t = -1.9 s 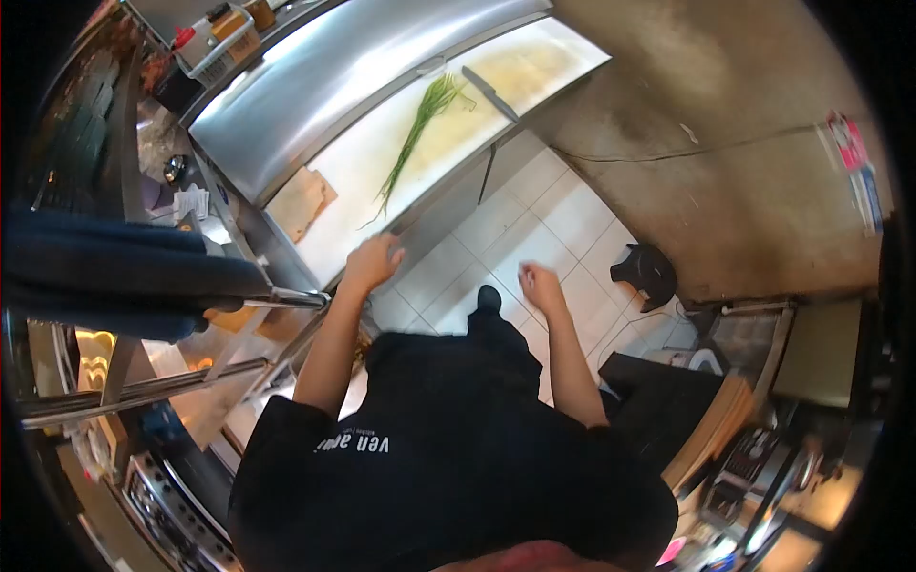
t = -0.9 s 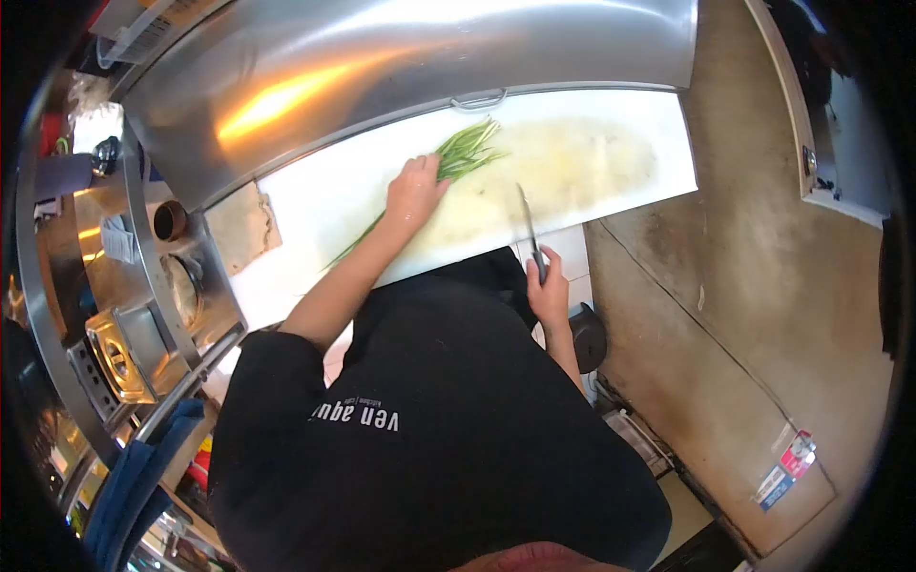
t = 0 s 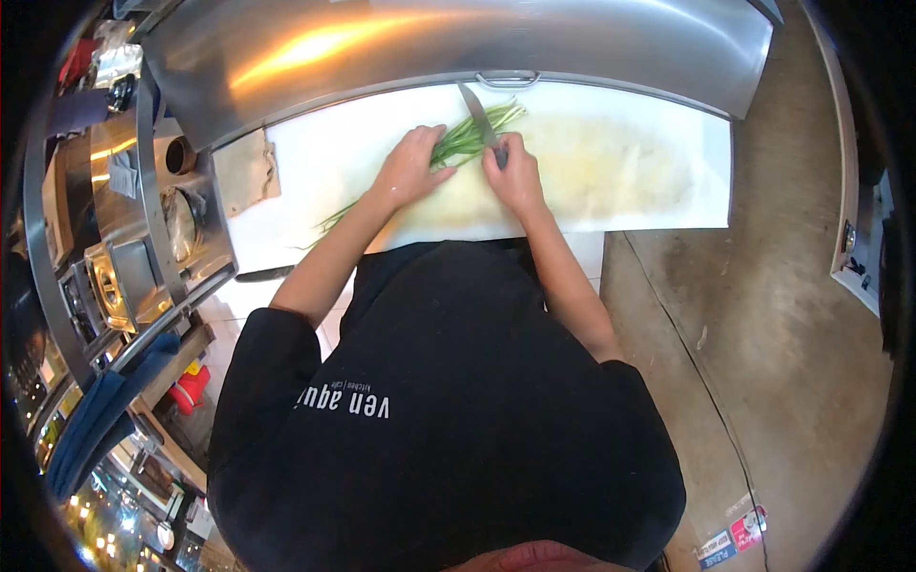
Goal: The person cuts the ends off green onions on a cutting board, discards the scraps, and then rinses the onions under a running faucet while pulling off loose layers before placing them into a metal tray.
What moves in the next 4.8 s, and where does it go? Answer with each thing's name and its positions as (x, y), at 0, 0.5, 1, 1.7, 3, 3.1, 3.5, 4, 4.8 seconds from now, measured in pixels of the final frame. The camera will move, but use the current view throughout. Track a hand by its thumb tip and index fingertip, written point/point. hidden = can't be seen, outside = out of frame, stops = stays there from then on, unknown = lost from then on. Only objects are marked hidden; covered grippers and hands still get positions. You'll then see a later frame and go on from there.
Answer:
kitchen knife with dark handle: (484, 124) (473, 115) (464, 173) (428, 158) (602, 170) stops
bunch of green onions: (461, 139) (430, 155) (445, 142) (445, 140) (452, 139) (452, 139) (452, 139) (452, 139) (446, 136)
long green onion leaf tops: hidden hidden hidden (344, 215) (296, 253) (269, 277) (220, 315) (253, 265) (262, 255)
left hand: (450, 160)/(443, 128) (375, 205)/(364, 181) (431, 169)/(427, 161) (426, 170)/(425, 164) (304, 254)/(299, 249) (250, 291)/(247, 287) (193, 331)/(196, 325) (229, 272)/(238, 273) (351, 402)/(352, 400)
right hand: (492, 146)/(505, 141) (480, 137)/(494, 132) (479, 190)/(487, 183) (447, 185)/(453, 183) (553, 273)/(552, 259) (531, 280)/(529, 267) (482, 253)/(480, 242) (474, 225)/(469, 203) (459, 142)/(452, 126)

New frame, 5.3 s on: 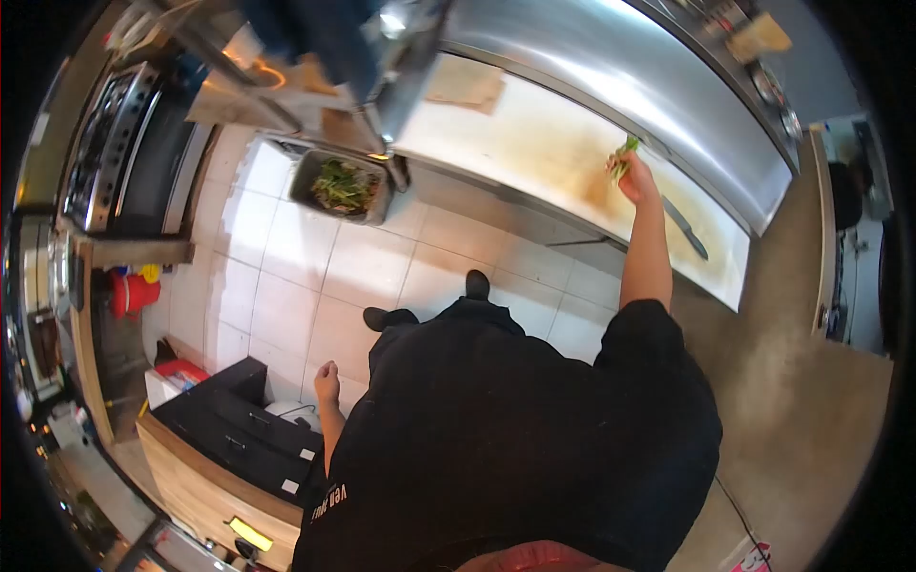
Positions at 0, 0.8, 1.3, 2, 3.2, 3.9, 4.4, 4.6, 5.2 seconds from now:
bunch of green onions: (623, 159) (144, 284) (96, 329) (68, 335) (57, 317) stops
metal faucet lever: hidden hidden hidden (33, 339) (52, 319) (56, 311) stops
left hand: (333, 360)/(331, 358) (132, 311)/(123, 304) (91, 340)/(90, 339) (58, 350)/(58, 351) (52, 309)/(53, 309) (57, 314)/(60, 307) (57, 314)/(59, 308) stops
right hand: (618, 150)/(614, 149) (139, 282)/(140, 284) (94, 329)/(96, 334) (66, 335)/(68, 338) (56, 319)/(57, 321) (59, 317)/(62, 310) (60, 312)/(62, 307) (59, 314)/(61, 311) (57, 315)/(59, 314)

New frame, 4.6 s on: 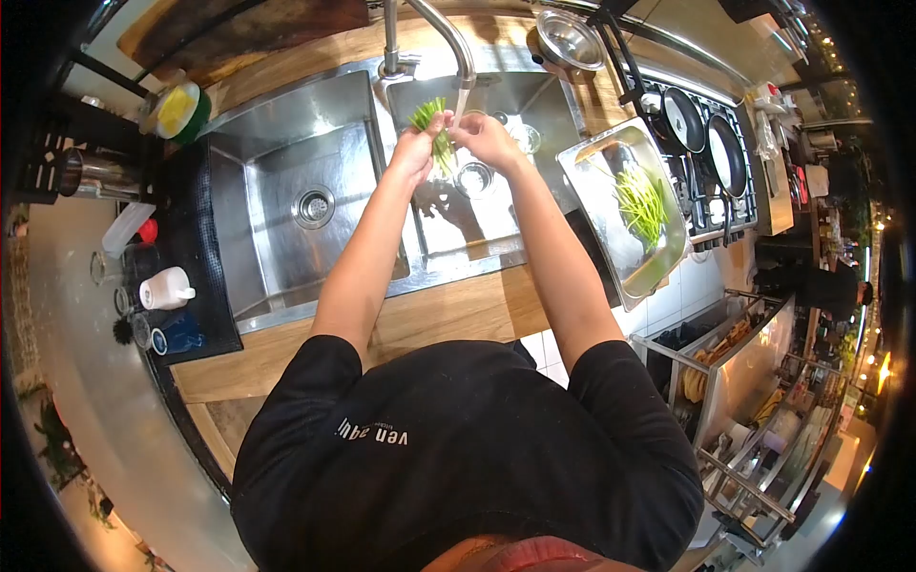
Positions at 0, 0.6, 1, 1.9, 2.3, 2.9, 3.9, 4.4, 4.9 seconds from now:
bunch of green onions: (435, 132) (424, 128) (428, 130) (413, 135) (428, 136) (426, 132) (420, 127) (437, 132) (437, 140)
single green onion stalk: hidden (447, 119) (452, 116) (484, 107) (490, 112) (465, 105) (500, 112) (489, 115) (662, 187)
left hand: (439, 110)/(451, 112) (441, 114)/(444, 124) (448, 119)/(446, 127) (430, 116)/(436, 119) (446, 124)/(444, 132) (456, 119)/(451, 124) (444, 109)/(443, 113) (465, 126)/(458, 133) (448, 121)/(455, 126)
right hand: (453, 129)/(457, 127) (457, 131)/(454, 131) (457, 117)/(460, 113) (511, 95)/(507, 91) (509, 92)/(503, 90) (465, 98)/(470, 91) (514, 93)/(516, 86) (483, 111)/(478, 116) (668, 178)/(672, 178)

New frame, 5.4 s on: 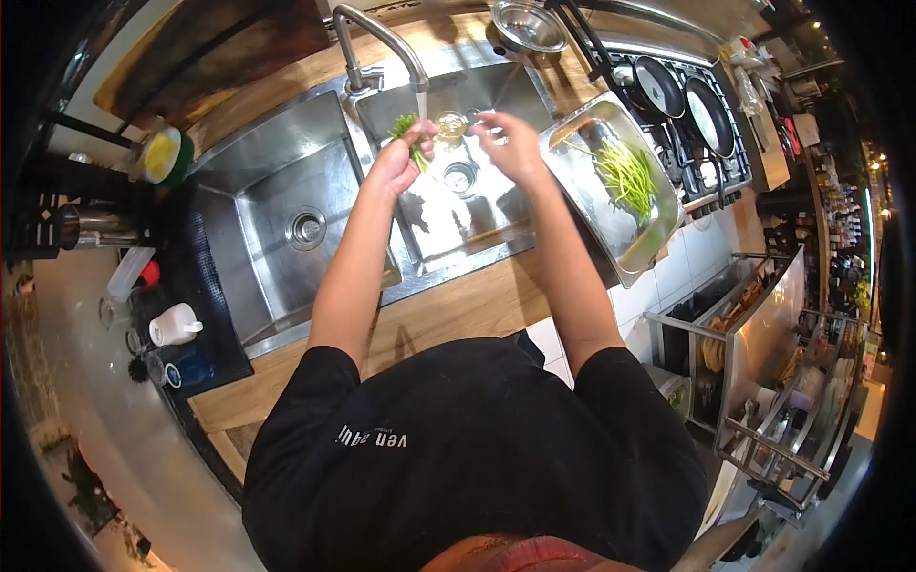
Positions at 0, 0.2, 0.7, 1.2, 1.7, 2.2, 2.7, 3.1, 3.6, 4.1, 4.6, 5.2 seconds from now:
bunch of green onions: (409, 140) (403, 135) (382, 124) (400, 128) (392, 124) (406, 130) (422, 151) (392, 149) (396, 151) (392, 138) (365, 140) (403, 134)
single green onion stalk: hidden hidden hidden hidden hidden hidden hidden (419, 110) (418, 111) (430, 116) (453, 112) (434, 111)
left hand: (417, 118)/(429, 122) (413, 113)/(424, 114) (402, 103)/(408, 107) (421, 119)/(424, 121) (415, 111)/(413, 113) (409, 97)/(425, 104) (418, 118)/(440, 121) (403, 126)/(409, 130) (420, 134)/(418, 134) (412, 119)/(412, 122) (378, 114)/(383, 118) (428, 119)/(428, 120)
right hand: (482, 126)/(487, 115) (429, 140)/(430, 142) (431, 135)/(431, 135) (438, 136)/(434, 139) (444, 151)/(445, 155) (485, 169)/(494, 159) (429, 136)/(437, 133) (421, 121)/(420, 123) (421, 117)/(424, 116) (431, 124)/(431, 125) (480, 105)/(476, 105) (438, 113)/(436, 113)

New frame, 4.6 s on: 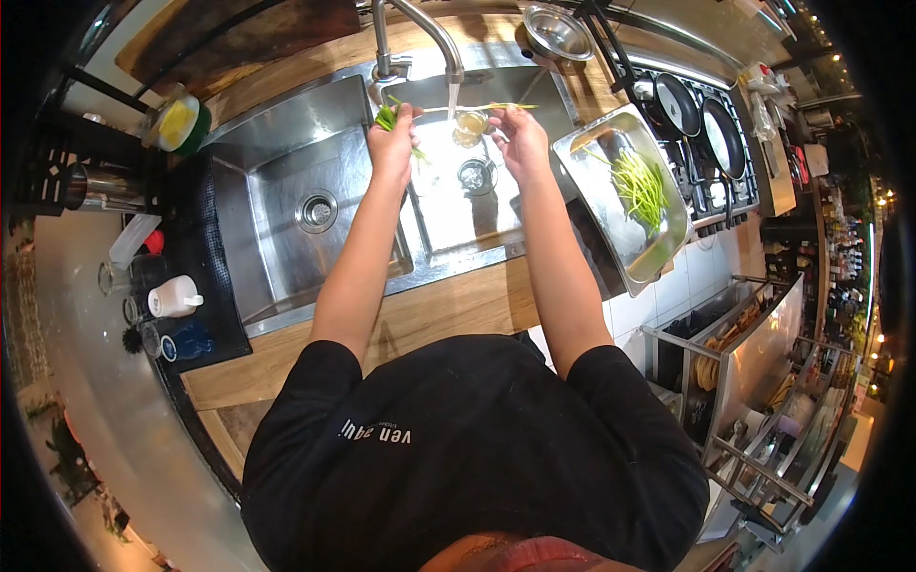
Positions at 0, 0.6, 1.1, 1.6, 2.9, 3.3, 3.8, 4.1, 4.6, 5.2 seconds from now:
bunch of green onions: (391, 126) (430, 123) (423, 127) (426, 138) (435, 132) (434, 135) (426, 136) (424, 129) (436, 136) (420, 148)
single green onion stalk: (481, 107) (463, 104) (474, 103) (477, 113) (474, 102) (470, 103) (480, 95) (524, 94) hidden hidden
left hand: (407, 102)/(411, 106) (457, 112)/(456, 113) (446, 111)/(447, 118) (450, 122)/(449, 126) (454, 112)/(456, 117) (463, 116)/(463, 119) (453, 121)/(452, 123) (454, 118)/(455, 119) (436, 103)/(460, 112) (422, 111)/(440, 113)
right hand: (508, 104)/(503, 103) (467, 107)/(464, 107) (477, 101)/(472, 102) (492, 92)/(488, 92) (477, 102)/(475, 103) (470, 104)/(468, 100) (490, 86)/(487, 85) (535, 87)/(533, 84) (669, 192)/(682, 195) (444, 123)/(447, 109)

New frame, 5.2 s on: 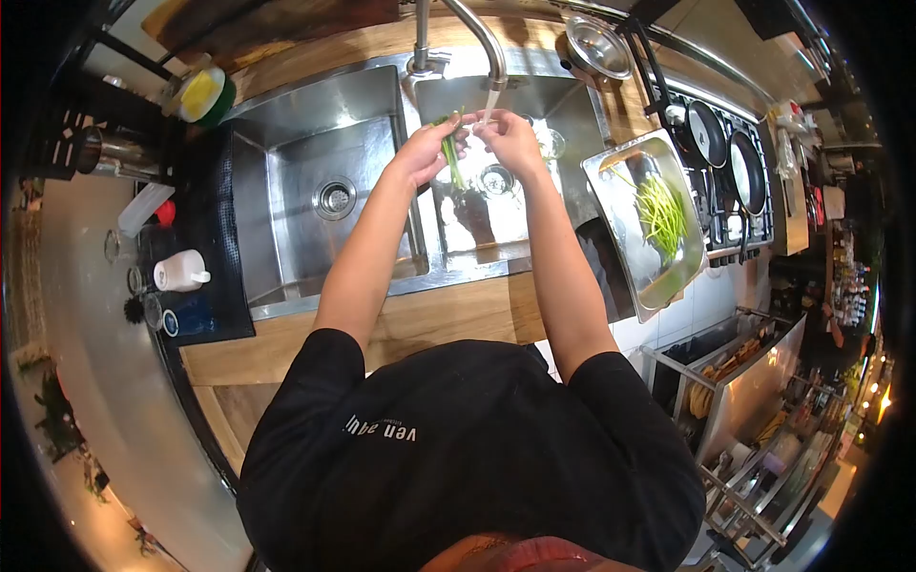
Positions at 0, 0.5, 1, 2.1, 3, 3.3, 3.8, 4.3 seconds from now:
bunch of green onions: (449, 149) (442, 124) (472, 130) (446, 129) (451, 118) (449, 117) (472, 129) (465, 154)
left hand: (456, 112)/(474, 116) (462, 105)/(467, 110) (499, 127)/(495, 129) (467, 112)/(476, 112) (479, 108)/(481, 110) (483, 104)/(477, 107) (493, 119)/(494, 126) (461, 109)/(488, 114)
right hand: (477, 126)/(481, 112) (532, 136)/(529, 128) (685, 211)/(688, 210) (476, 121)/(479, 119) (489, 126)/(485, 125) (503, 155)/(501, 155) (509, 151)/(511, 137) (485, 127)/(485, 127)

